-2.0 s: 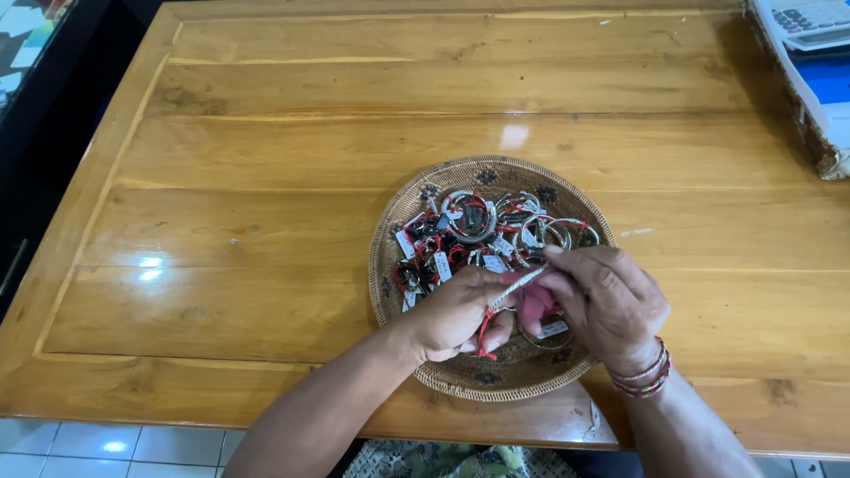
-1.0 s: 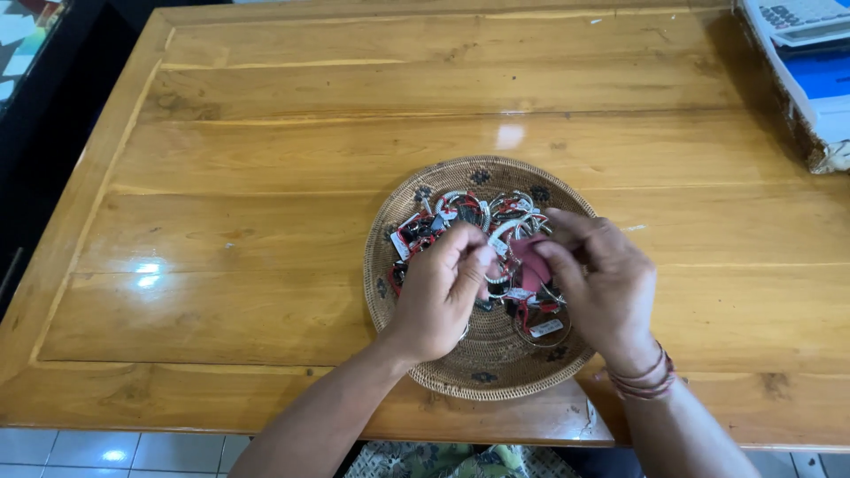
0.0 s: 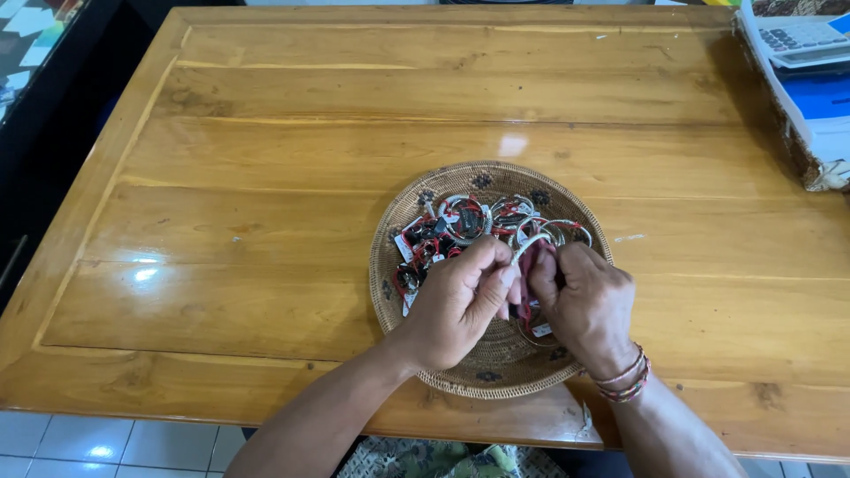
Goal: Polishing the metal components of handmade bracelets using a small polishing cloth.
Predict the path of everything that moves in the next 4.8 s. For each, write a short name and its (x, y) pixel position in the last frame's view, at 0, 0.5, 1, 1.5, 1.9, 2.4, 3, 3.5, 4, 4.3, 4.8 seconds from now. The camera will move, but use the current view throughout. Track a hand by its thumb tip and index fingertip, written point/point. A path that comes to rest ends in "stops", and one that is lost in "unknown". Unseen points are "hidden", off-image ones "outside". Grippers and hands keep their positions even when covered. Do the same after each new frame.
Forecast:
small pink polishing cloth: (529, 276) (521, 274) (469, 337) (528, 367) (584, 284) (500, 295) (572, 248) (590, 258) (563, 238) (547, 243) (518, 222)
textured silver bangle: (533, 260) (512, 261) (402, 290) (465, 349) (470, 344) (465, 341) (461, 320) stops
silver bangle with knotted accents: (536, 245) (536, 245) (536, 245) (536, 245) (536, 245) (536, 245) (532, 239) (542, 218) (477, 188) (470, 172) (483, 167)
left hand: (509, 271)/(515, 282) (486, 281)/(498, 295) (376, 306)/(395, 320) (457, 362)/(461, 359) (464, 361)/(444, 375) (469, 369)/(455, 363) (475, 275)/(467, 229) (519, 254)/(529, 250) (484, 214)/(493, 222) (477, 193)/(487, 197) (485, 193)/(492, 202)
right hand: (547, 253)/(556, 278) (543, 263)/(546, 286) (475, 327)/(455, 317) (509, 365)/(487, 368) (560, 288)/(571, 291) (494, 295)/(506, 294) (546, 242)/(542, 238) (582, 218)/(566, 224) (569, 243)/(563, 215) (556, 237)/(545, 226) (518, 208)/(519, 204)

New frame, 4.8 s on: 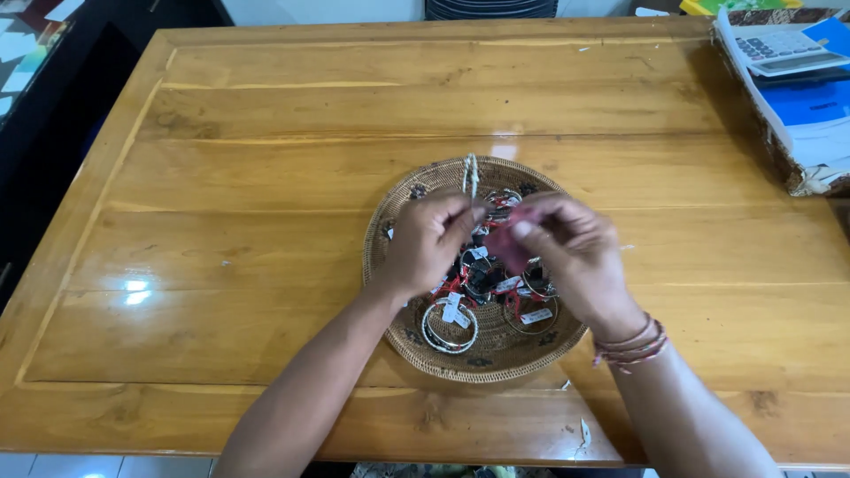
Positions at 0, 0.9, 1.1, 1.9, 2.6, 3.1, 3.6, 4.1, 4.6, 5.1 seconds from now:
small pink polishing cloth: (509, 242) (506, 257) (512, 260) (509, 272) (510, 258) (504, 265) (493, 284) (508, 279) (502, 268) (514, 267)
silver bangle with knotted accents: (471, 186) (495, 262) (499, 267) (497, 261) hidden hidden hidden hidden (511, 262) (510, 262)
left hand: (475, 213)/(482, 221) (488, 279)/(493, 284) (500, 287)/(500, 298) (498, 279)/(498, 282) (481, 261)/(498, 288) (472, 240)/(495, 274) (484, 254)/(496, 292) (488, 252)/(497, 296) (498, 255)/(514, 286) (500, 285)/(498, 293)
right hand: (508, 228)/(509, 223) (509, 244)/(515, 263) (521, 227)/(516, 264) (513, 239)/(506, 265) (514, 240)/(509, 263) (544, 253)/(532, 257) (483, 274)/(480, 249) (520, 270)/(520, 259) (490, 275)/(500, 228) (524, 251)/(517, 249)

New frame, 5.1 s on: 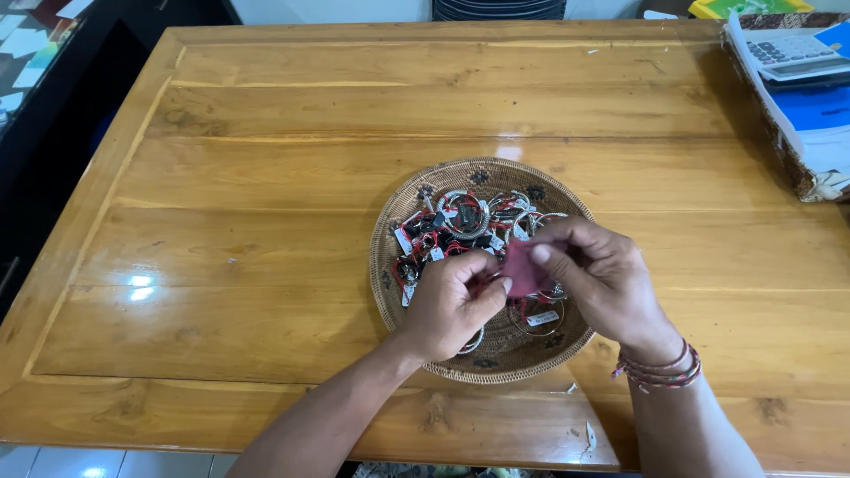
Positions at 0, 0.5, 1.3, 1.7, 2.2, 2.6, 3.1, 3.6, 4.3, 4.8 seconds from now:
small pink polishing cloth: (522, 268) (527, 230) (509, 269) (541, 268) (481, 292) (487, 287) (486, 292) (478, 302) (474, 305) (494, 285)
silver bangle with knotted accents: (518, 263) (500, 246) hidden hidden (469, 258) (472, 266) (472, 266) (472, 265) (467, 259) (477, 264)
left hand: (507, 285)/(505, 294) (510, 280)/(488, 224) (511, 310)/(513, 312) (507, 297)/(537, 283) (446, 233)/(464, 246) (465, 244)/(486, 257) (477, 247)/(496, 258) (457, 234)/(477, 253) (445, 237)/(459, 247) (451, 237)/(469, 252)
right hand: (532, 252)/(525, 249) (559, 228)/(554, 231) (508, 258)/(507, 258) (547, 239)/(531, 250) (479, 291)/(474, 268) (487, 284)/(491, 242) (490, 274)/(500, 253) (465, 305)/(479, 244) (472, 296)/(480, 285) (493, 264)/(488, 283)

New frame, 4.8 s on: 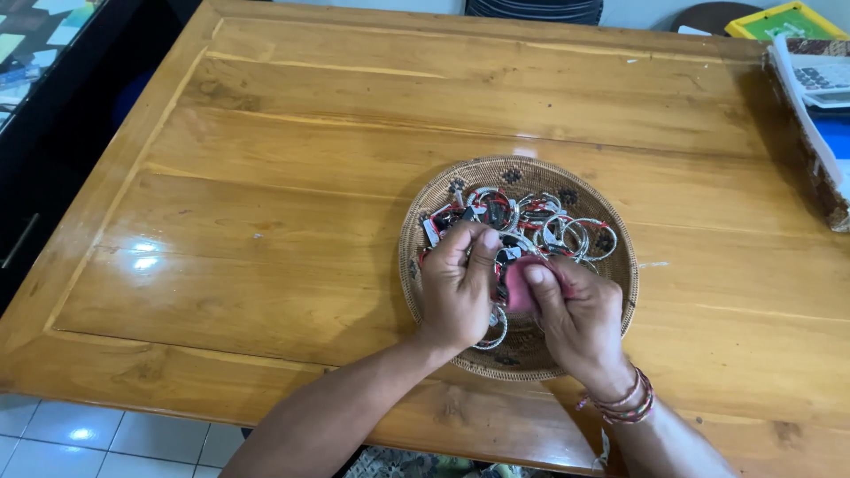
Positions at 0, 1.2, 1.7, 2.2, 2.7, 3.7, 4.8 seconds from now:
small pink polishing cloth: (526, 284) (518, 281) (527, 272) (533, 279) (546, 271) (533, 299) (520, 328)
silver bangle with knotted accents: (513, 262) (502, 251) (503, 249) (504, 258) (509, 270) (511, 282) (504, 296)
left hand: (489, 232)/(505, 249) (476, 223)/(490, 238) (475, 214)/(488, 234) (485, 231)/(503, 249) (488, 233)/(504, 252) (499, 248)/(517, 278) (500, 264)/(498, 301)
right hand: (528, 263)/(519, 282) (497, 287)/(489, 279) (506, 287)/(494, 279) (528, 278)/(513, 279) (538, 263)/(516, 278) (524, 297)/(508, 314) (507, 329)/(485, 336)

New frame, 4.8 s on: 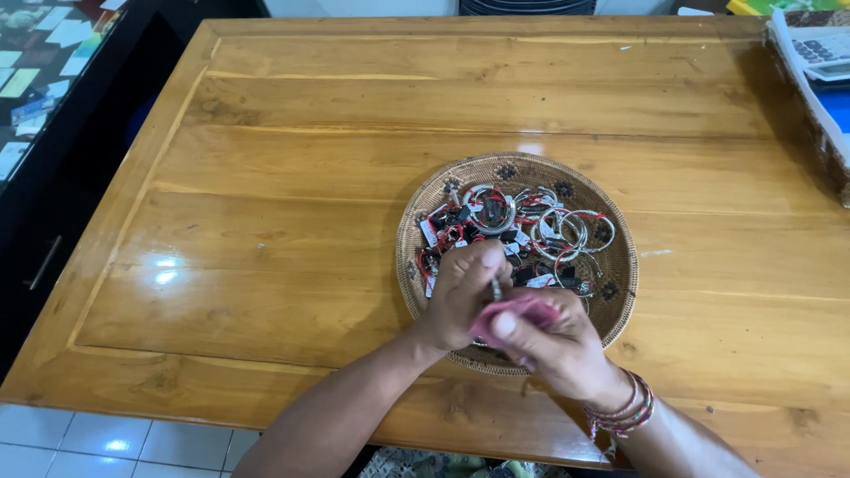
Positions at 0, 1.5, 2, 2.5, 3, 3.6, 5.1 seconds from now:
small pink polishing cloth: (513, 323) (514, 320) (531, 304) (531, 301) (522, 321) (538, 310) (521, 346)
silver bangle with knotted accents: (497, 292) (487, 314) (500, 297) (501, 296) (497, 304) (510, 285) (495, 317)
left hand: (489, 261)/(492, 297) (472, 264)/(476, 298) (495, 268)/(484, 297) (485, 259)/(493, 297) (483, 271)/(486, 301) (492, 259)/(508, 293) (483, 291)/(479, 315)
right hand: (499, 325)/(479, 333) (501, 322)/(493, 351) (511, 303)/(541, 333) (525, 290)/(520, 328) (513, 316)/(509, 337) (522, 297)/(505, 303) (511, 345)/(491, 371)

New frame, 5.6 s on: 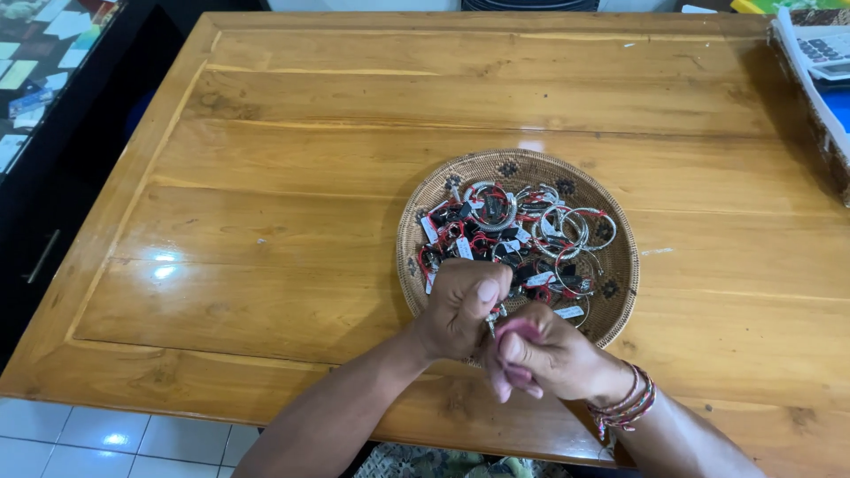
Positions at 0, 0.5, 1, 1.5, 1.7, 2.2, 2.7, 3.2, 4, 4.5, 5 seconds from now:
small pink polishing cloth: (515, 347) (524, 339) (554, 288) (535, 273) (534, 267) (537, 270) (536, 302) (516, 344) (523, 280) (528, 280) (528, 287)
silver bangle with knotted accents: (494, 319) (498, 314) (513, 278) (505, 267) (513, 282) (518, 299) (502, 292) (505, 283) (509, 268) (512, 270) (510, 283)
left hand: (488, 287)/(482, 316) (489, 285)/(484, 308) (499, 255)/(495, 296) (494, 250)/(490, 286) (504, 263)/(505, 296) (522, 281)/(522, 311) (488, 264)/(485, 299) (489, 311)/(480, 320) (492, 245)/(496, 287) (495, 244)/(498, 286) (517, 249)/(514, 291)
right hand: (506, 347)/(498, 390) (514, 338)/(511, 375) (526, 273)/(517, 302) (529, 271)/(520, 262) (526, 272)/(520, 272) (536, 264)/(526, 299) (522, 306)/(515, 332) (506, 339)/(516, 381) (523, 268)/(520, 261) (529, 271)/(532, 277) (523, 280)/(521, 270)

